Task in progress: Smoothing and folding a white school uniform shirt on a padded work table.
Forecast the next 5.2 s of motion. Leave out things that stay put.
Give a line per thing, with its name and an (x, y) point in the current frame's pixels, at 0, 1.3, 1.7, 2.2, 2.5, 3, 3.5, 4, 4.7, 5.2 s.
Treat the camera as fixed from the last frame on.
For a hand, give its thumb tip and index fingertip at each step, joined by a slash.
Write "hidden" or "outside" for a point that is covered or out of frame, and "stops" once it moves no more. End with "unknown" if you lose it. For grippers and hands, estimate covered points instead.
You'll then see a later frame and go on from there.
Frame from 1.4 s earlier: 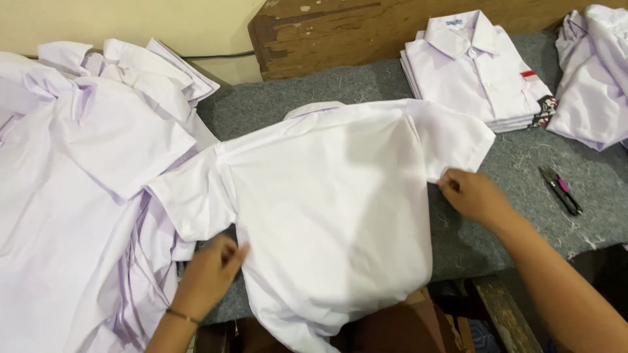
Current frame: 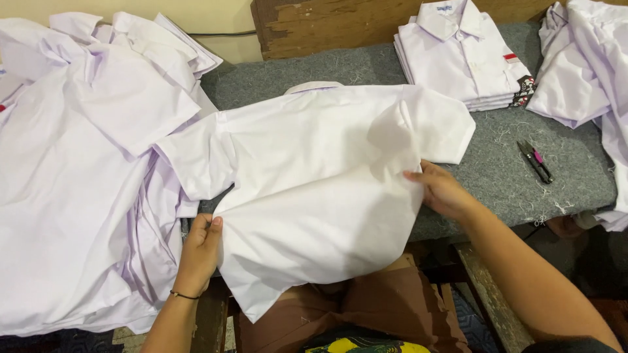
white short-sleeved school shirt: (319, 186) (326, 191) (334, 201) (336, 192) (349, 178) (368, 206) (388, 207) (336, 200) (326, 201) (341, 210)
left hand: (217, 219)/(220, 230) (222, 230)/(220, 237) (248, 269)/(237, 278) (266, 117)/(256, 107) (251, 117)/(246, 125) (230, 250)/(214, 249) (353, 134)/(343, 129) (224, 81)/(223, 92) (46, 201)/(51, 178) (206, 145)/(184, 122)
right hand: (405, 173)/(399, 164) (428, 212)/(420, 187) (451, 193)/(440, 199) (452, 190)/(444, 199) (473, 156)/(462, 160) (436, 128)/(430, 141) (451, 138)/(453, 154) (455, 210)/(454, 212) (603, 91)/(589, 83) (456, 107)/(460, 111)

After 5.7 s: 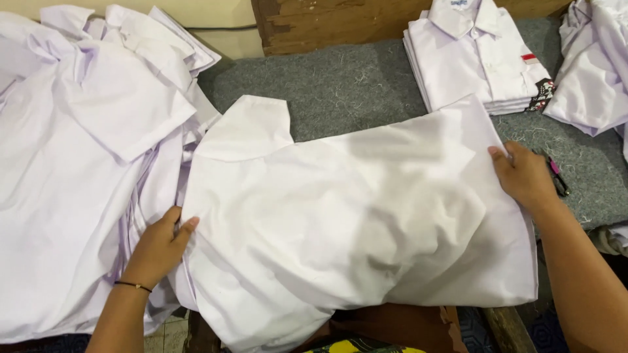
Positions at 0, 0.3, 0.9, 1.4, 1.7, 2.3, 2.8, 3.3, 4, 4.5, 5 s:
left hand: (194, 221)/(184, 234) (195, 224)/(178, 216) (280, 160)/(273, 137) (264, 159)/(248, 135) (315, 188)/(309, 156) (316, 190)/(305, 163) stops
right hand: (493, 150)/(507, 170) (487, 162)/(503, 173) (469, 114)/(471, 123) (465, 121)/(479, 113) (332, 171)/(335, 148) (461, 143)/(469, 125) (324, 208)/(318, 183) (493, 164)/(507, 141) (456, 166)/(454, 152) (357, 177)/(357, 149) (426, 147)/(440, 127)

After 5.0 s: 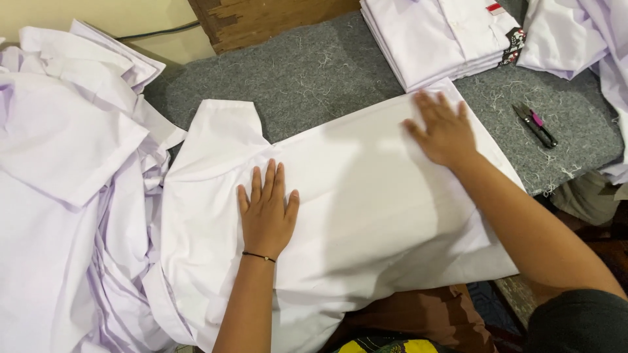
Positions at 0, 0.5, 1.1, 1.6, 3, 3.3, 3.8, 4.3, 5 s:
white short-sleeved school shirt: (332, 214) (332, 214) (332, 214) (340, 202) (333, 200) (318, 209) (319, 213) (330, 215) (330, 215)
left hand: (295, 194)/(280, 168) (293, 193)/(280, 167) (309, 180)/(299, 149) (332, 124)/(331, 118) (286, 118)/(291, 111) (249, 152)/(238, 139) (240, 153)/(226, 137) (240, 152)/(237, 132) (193, 160)/(175, 144)
right hand: (403, 123)/(414, 98) (330, 155)/(322, 134) (351, 107)/(347, 98) (352, 122)/(353, 112) (353, 101)/(349, 100) (284, 102)/(273, 104) (238, 104)/(236, 107) (258, 95)/(238, 83) (227, 113)/(211, 94)

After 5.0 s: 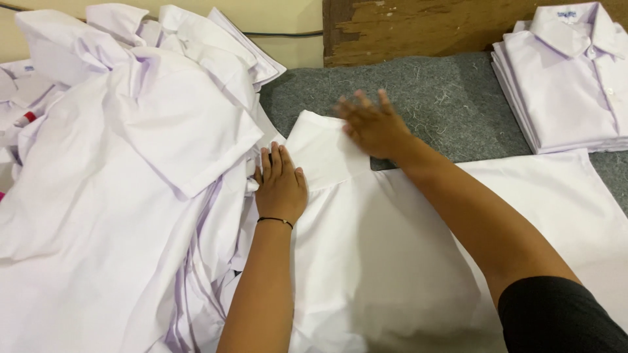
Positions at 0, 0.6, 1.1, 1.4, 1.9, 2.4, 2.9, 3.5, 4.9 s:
white short-sleeved school shirt: (417, 265) (417, 265) (417, 265) (417, 265) (417, 265) (417, 265) (417, 265) (417, 265) (440, 265)
left hand: (297, 171)/(281, 149) (268, 150)/(270, 135) (260, 147)/(267, 136) (263, 145)/(269, 136) (299, 154)/(299, 145) (295, 174)/(288, 142) (260, 141)/(267, 133) (263, 144)/(272, 138) (303, 182)/(277, 170)
right hand: (342, 130)/(332, 107) (297, 162)/(286, 153) (304, 151)/(295, 138) (298, 185)/(282, 177) (325, 101)/(323, 76) (320, 160)/(303, 140) (305, 171)/(294, 164) (309, 122)/(299, 106) (550, 178)/(550, 166)

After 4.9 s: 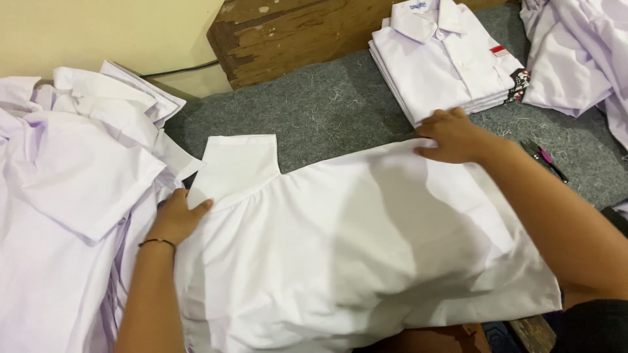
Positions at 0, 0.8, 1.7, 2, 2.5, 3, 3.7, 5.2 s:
white short-sleeved school shirt: (353, 245) (347, 220) (339, 228) stops
left hand: (214, 201)/(192, 195) (182, 142)/(177, 132) (249, 234)/(233, 213) (243, 236)/(229, 215) (234, 239)/(227, 217) (239, 241)/(231, 220) outside/(450, 340) (320, 245)/(306, 219)
right hand: (416, 150)/(418, 139) (468, 82)/(452, 77) (316, 219)/(311, 189) (449, 173)/(454, 147) (250, 303)/(246, 261) (470, 214)/(473, 186) (380, 216)/(356, 199) (383, 237)/(374, 211)

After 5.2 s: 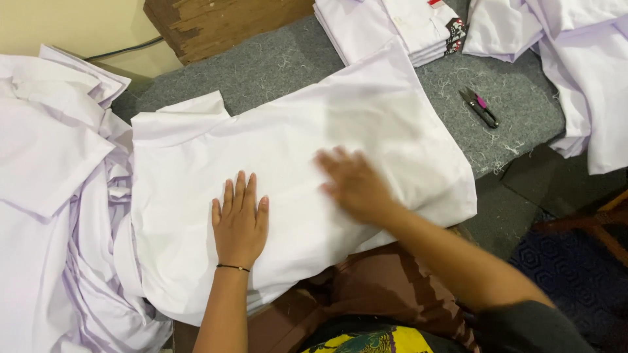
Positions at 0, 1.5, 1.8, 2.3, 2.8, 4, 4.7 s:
right hand: (328, 188)/(319, 166) (366, 186)/(363, 154) (435, 161)/(444, 133) (380, 193)/(377, 162) (454, 138)/(461, 107) (383, 151)/(379, 121) (391, 151)/(387, 123)

